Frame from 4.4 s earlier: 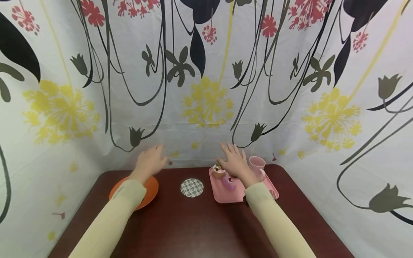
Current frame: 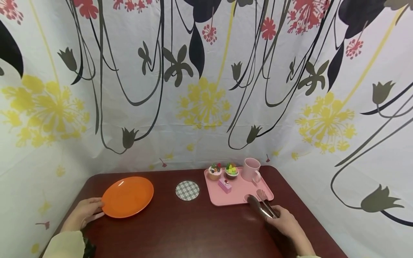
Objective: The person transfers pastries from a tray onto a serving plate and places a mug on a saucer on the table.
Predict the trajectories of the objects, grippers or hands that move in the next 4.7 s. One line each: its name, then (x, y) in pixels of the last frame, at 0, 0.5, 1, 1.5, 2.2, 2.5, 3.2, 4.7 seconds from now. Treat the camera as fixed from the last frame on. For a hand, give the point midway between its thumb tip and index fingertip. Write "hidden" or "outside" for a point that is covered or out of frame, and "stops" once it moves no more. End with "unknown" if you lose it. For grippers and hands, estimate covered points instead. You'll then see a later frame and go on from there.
metal serving tongs: (264, 207) (264, 204) (263, 200) (260, 195) (249, 190) (244, 189) (237, 191) (233, 189)
right hand: (271, 214) (269, 210) (267, 211) (263, 205) (254, 200) (250, 200) (244, 201) (241, 197)

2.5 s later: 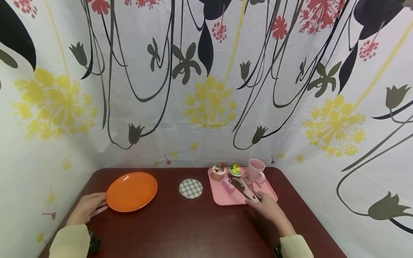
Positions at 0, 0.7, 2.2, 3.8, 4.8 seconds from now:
metal serving tongs: (248, 190) (241, 191) (237, 189) stops
right hand: (254, 201) (247, 201) (244, 197) stops

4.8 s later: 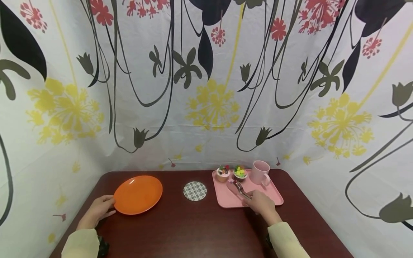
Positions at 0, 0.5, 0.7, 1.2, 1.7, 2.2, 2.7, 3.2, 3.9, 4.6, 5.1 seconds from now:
metal serving tongs: (241, 191) (240, 191) (240, 192) (238, 190) (232, 187) (218, 182) (207, 181) (188, 180) (172, 183) (163, 181) (158, 181)
pink cake slice: (232, 184) (230, 184) (230, 185) (228, 183) (222, 180) (207, 174) (196, 173) (176, 174) (160, 177) (150, 177) (146, 178)
right hand: (248, 201) (246, 201) (246, 201) (245, 199) (238, 195) (227, 192) (214, 188) (196, 186) (179, 189) (171, 187) (164, 187)

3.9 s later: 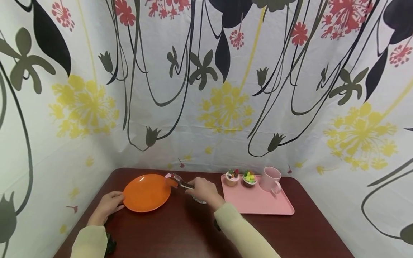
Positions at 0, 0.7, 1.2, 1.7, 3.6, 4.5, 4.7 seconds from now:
metal serving tongs: (181, 183) (173, 181) (168, 180) (166, 180) (180, 180) (189, 179) (191, 180)
pink cake slice: (170, 177) (161, 176) (156, 176) (155, 177) (158, 181) stops
right hand: (189, 190) (181, 188) (173, 187) (173, 186) (181, 184) (194, 184) (196, 185)

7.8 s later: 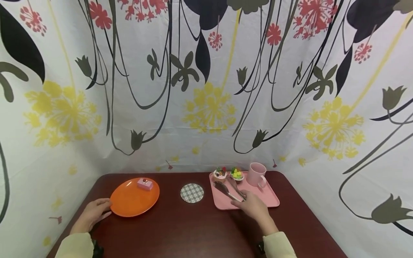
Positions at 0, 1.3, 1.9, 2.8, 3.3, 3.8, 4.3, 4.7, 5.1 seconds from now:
metal serving tongs: (233, 192) (231, 187) (229, 185) (227, 182) stops
right hand: (239, 199) (240, 193) (238, 194) (236, 185) (233, 190) stops

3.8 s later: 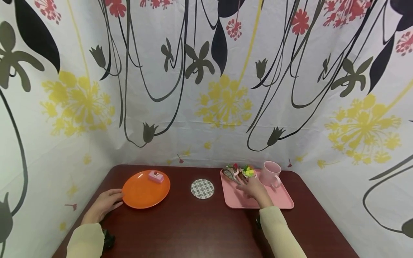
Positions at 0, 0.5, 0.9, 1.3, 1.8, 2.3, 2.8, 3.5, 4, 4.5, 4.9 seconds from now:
metal serving tongs: (238, 179) (238, 179) (238, 178) (238, 178) (238, 179) (239, 179) (239, 179) (237, 178) (234, 177) (228, 176) (222, 177)
white-frosted berry cupcake: (231, 172) (231, 172) (231, 171) (231, 171) (232, 171) (232, 171) (232, 171) (229, 170) (227, 168) (220, 167) (213, 167)
right hand: (244, 188) (244, 188) (246, 190) (246, 188) (246, 188) (247, 187) (248, 183) (244, 187) (241, 185) (234, 181) (228, 184)

